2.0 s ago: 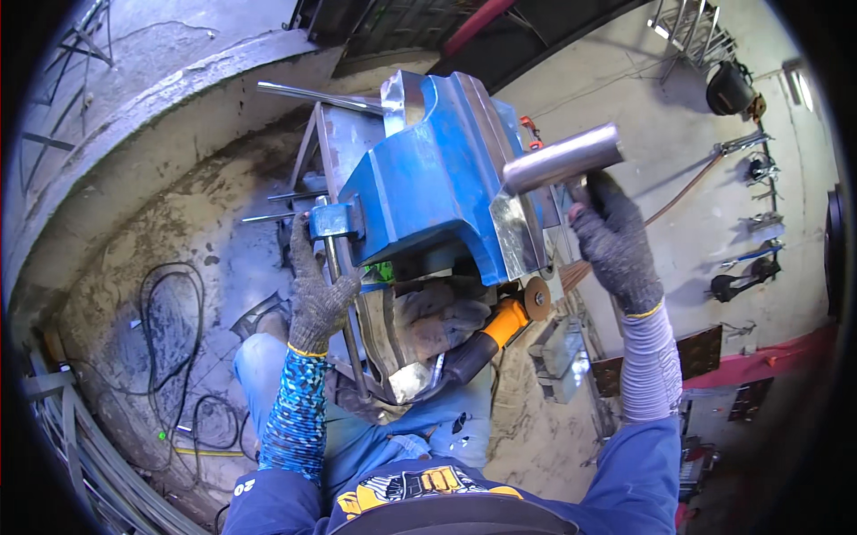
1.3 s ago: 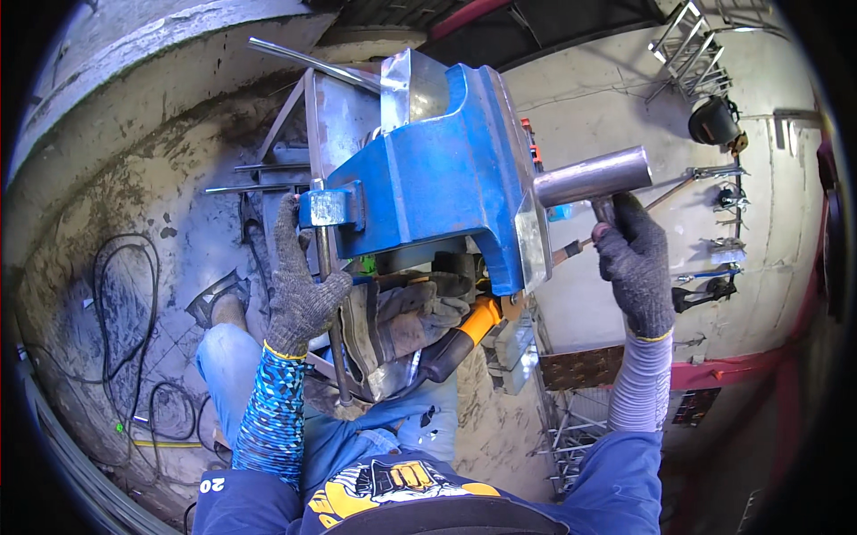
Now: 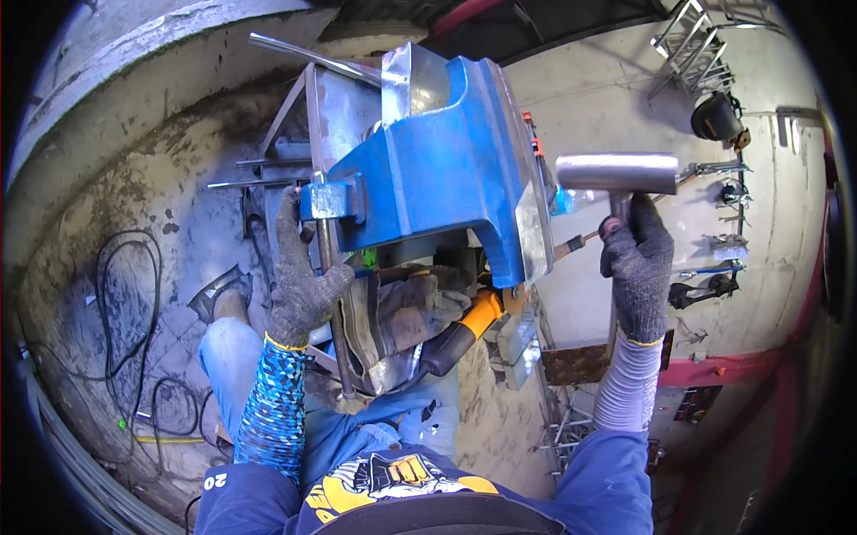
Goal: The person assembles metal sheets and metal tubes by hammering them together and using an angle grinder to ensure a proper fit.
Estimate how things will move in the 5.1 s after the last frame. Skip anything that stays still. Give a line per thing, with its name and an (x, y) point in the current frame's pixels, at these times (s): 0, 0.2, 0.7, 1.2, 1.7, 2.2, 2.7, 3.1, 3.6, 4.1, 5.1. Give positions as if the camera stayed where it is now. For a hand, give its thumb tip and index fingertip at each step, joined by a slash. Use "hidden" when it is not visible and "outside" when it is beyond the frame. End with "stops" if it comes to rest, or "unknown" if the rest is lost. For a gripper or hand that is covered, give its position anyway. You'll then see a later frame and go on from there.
steel T-shaped hammer: (619, 205) (605, 211) (607, 229) (586, 254) (494, 400) (443, 412) (448, 415) (494, 373) (511, 317) (454, 278) (448, 292)
vise handle rod: (332, 288) (332, 287) (333, 288) (335, 293) (342, 315) (342, 315) (342, 315) (342, 315) (342, 315) (342, 315) (337, 300)
left hand: (351, 266)/(293, 192) (345, 263)/(291, 192) (345, 264)/(291, 191) (345, 265)/(293, 180) (296, 245)/(256, 203) (511, 162)/(553, 127) (460, 140)/(477, 117) (506, 345)/(545, 312) (455, 355)/(444, 329) (397, 305)/(390, 284) (339, 323)/(299, 283)
right hand: (608, 221)/(620, 189) (598, 232)/(608, 195) (603, 250)/(611, 213) (591, 277)/(601, 236) (481, 406)/(486, 387) (424, 417)/(421, 398) (422, 420)/(419, 398) (480, 376)/(486, 354) (494, 340)/(506, 317) (441, 379)/(436, 368) (411, 354)/(426, 329)

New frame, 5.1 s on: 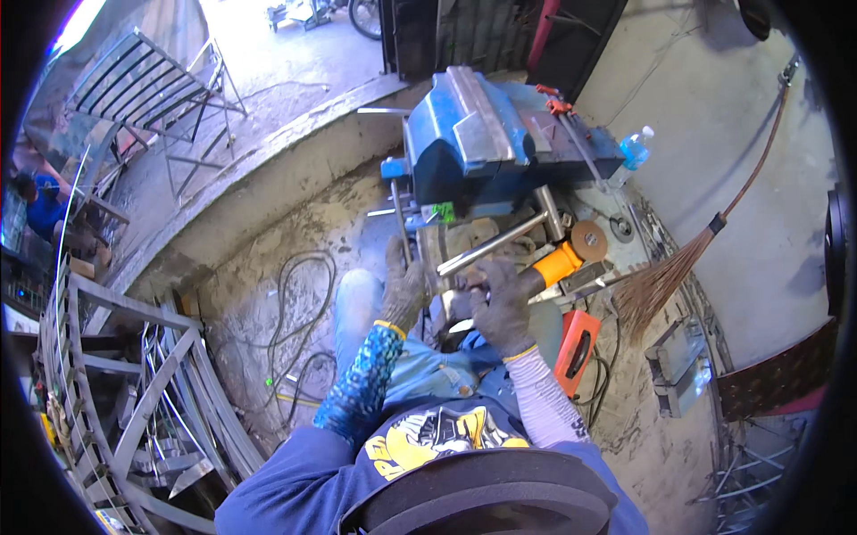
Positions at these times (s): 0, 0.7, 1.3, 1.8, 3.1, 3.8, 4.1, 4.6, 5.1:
small bent metal sheet: (482, 139) (482, 139) (482, 139) (482, 139) (601, 353) (652, 393) (641, 392) (584, 368) (514, 370)
steel try square: (585, 277) (585, 277) (585, 277) (585, 277) (585, 277) (600, 265) (647, 275) (491, 299) (435, 337)
vise handle rod: (402, 227) (402, 209) (375, 131) (429, 133) hidden hidden hidden hidden hidden
left hand: (423, 263)/(399, 239) (407, 250)/(408, 261) (348, 59)/(320, 61) (435, 115)/(424, 84) (561, 335)/(569, 310) (582, 287)/(585, 261) (622, 313)/(623, 286) (506, 375)/(487, 368) (460, 383)/(458, 370)
right hand: (480, 290)/(486, 263) (463, 320)/(461, 309) (497, 344)/(497, 333) (575, 289)/(591, 289) (551, 361)/(563, 334) (628, 407)/(617, 370) (621, 403)/(612, 371) (602, 360)/(563, 320) (531, 352)/(491, 332)

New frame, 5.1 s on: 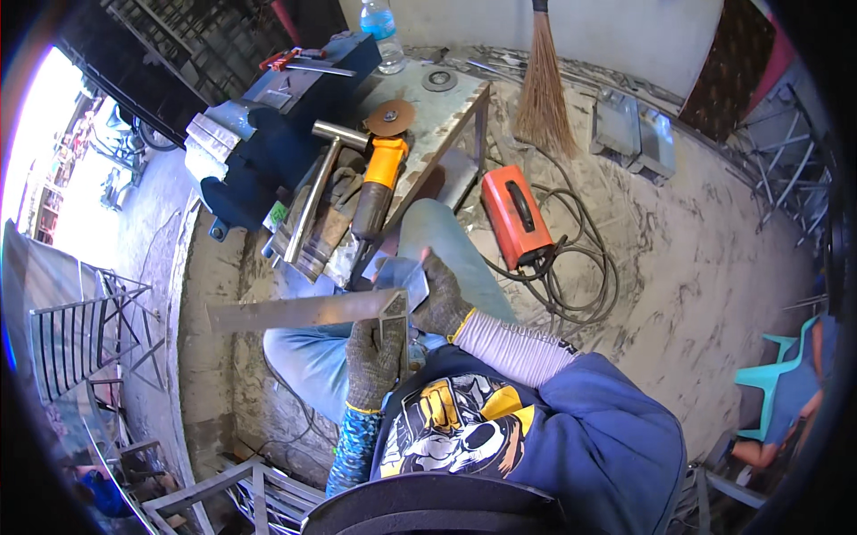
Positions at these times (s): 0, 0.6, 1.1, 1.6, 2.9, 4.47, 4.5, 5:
small bent metal sheet: (403, 280) (391, 266) (339, 256) (356, 235) (413, 278) hidden hidden hidden
steel try square: (332, 310) (273, 254) (335, 189) (318, 172) (326, 225) (294, 162) stops
left hand: (392, 327)/(384, 318) (375, 290)/(357, 264) (342, 333)/(336, 309) (314, 327)/(312, 301) (400, 291)/(399, 266) (322, 162)/(314, 157) (316, 165)/(308, 160) (208, 175)/(204, 170)
right hand: (431, 248)/(384, 264) (398, 214)/(366, 210) (403, 200)/(358, 191) (396, 218)/(395, 183) (449, 233)/(407, 239) (215, 104)/(219, 85) (217, 103)/(221, 82) (202, 153)/(214, 101)

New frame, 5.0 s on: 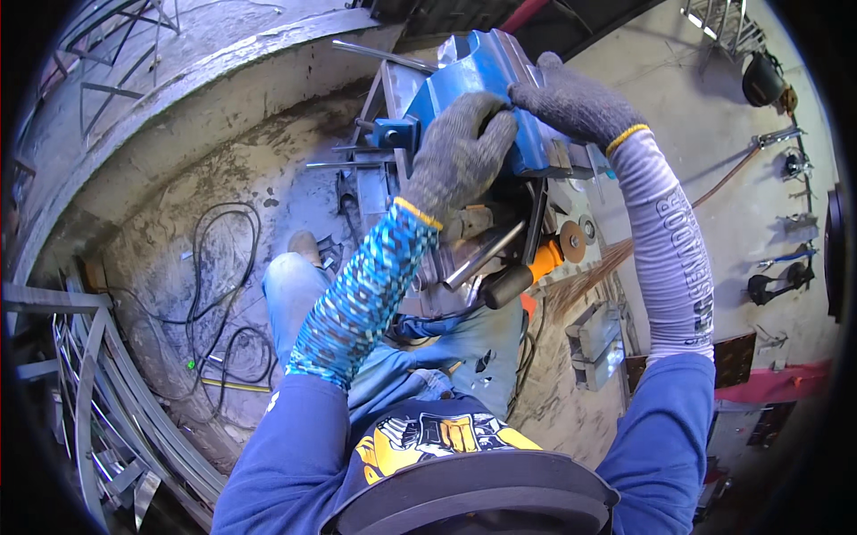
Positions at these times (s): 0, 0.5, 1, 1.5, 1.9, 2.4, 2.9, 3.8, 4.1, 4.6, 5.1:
left hand: (502, 122)/(499, 108) (547, 95)/(550, 108) (509, 108)/(525, 95) (539, 50)/(540, 28) (577, 46)/(584, 44) (574, 49)/(584, 51) (323, 188)/(324, 187) (572, 48)/(579, 50) (578, 45)/(580, 44) (570, 47)/(573, 45) (592, 49)/(590, 47)
right hand: (511, 92)/(551, 72) (530, 84)/(525, 83) (508, 88)/(531, 70) (516, 83)/(505, 74) (517, 103)/(513, 57) (524, 79)/(516, 62) (512, 90)/(510, 81) (513, 98)/(510, 70) (507, 90)/(507, 62) (506, 89)/(508, 53) (518, 100)/(528, 56)

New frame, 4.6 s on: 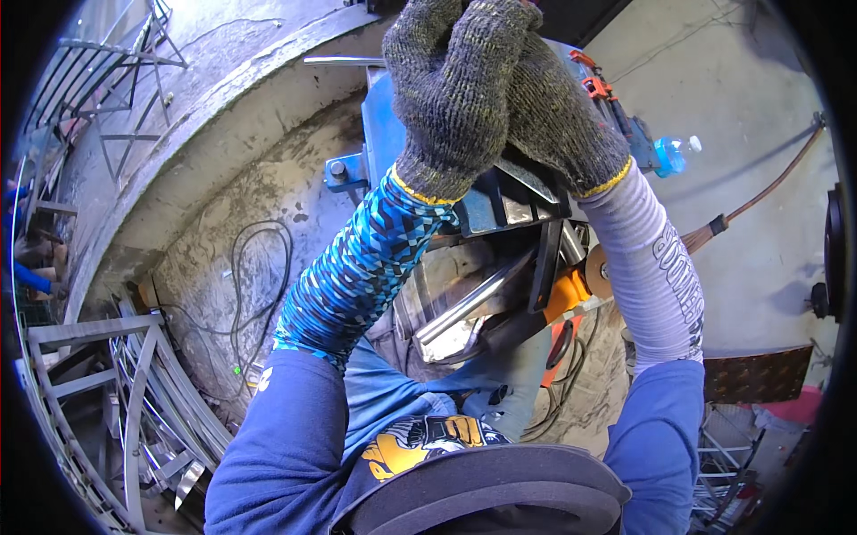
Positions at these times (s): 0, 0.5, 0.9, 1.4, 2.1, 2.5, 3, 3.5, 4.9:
small bent metal sheet: hidden hidden hidden (492, 372) (574, 392) (580, 390) (569, 392) (508, 464) (503, 452)
steel try square: (546, 258) (546, 258) (546, 258) (567, 251) (595, 242) (585, 215) (501, 446) (475, 411) hidden
left hand: (515, 14)/(528, 8) (558, 6)/(559, 4) (527, 3)/(542, 4) (492, 403)/(486, 297) (562, 276)/(536, 240) (540, 231)/(518, 220) (445, 490)/(459, 439) (471, 451)/(472, 423) unknown
right hand: (456, 98)/(441, 48) (478, 111)/(474, 43) (474, 90)/(471, 29) (513, 349)/(512, 336) (595, 411)/(578, 357) (596, 406)/(585, 361) (578, 412)/(570, 360) (473, 456)/(532, 438) (481, 438)/(538, 420)

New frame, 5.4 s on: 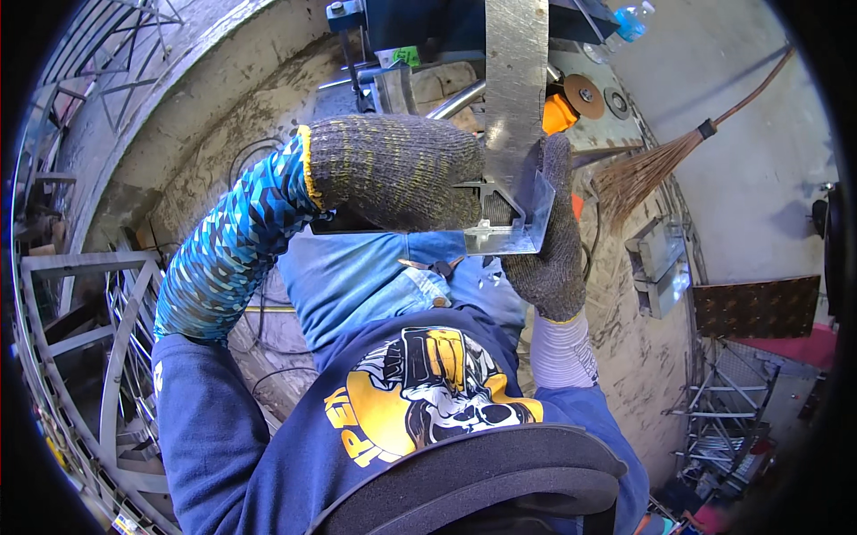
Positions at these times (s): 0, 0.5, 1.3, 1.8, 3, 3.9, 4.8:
small bent metal sheet: (524, 229) (557, 201) (597, 167) outside hidden hidden outside
steel try square: hidden (520, 116) (387, 40) (306, 80) (305, 87) (305, 85) (293, 88)

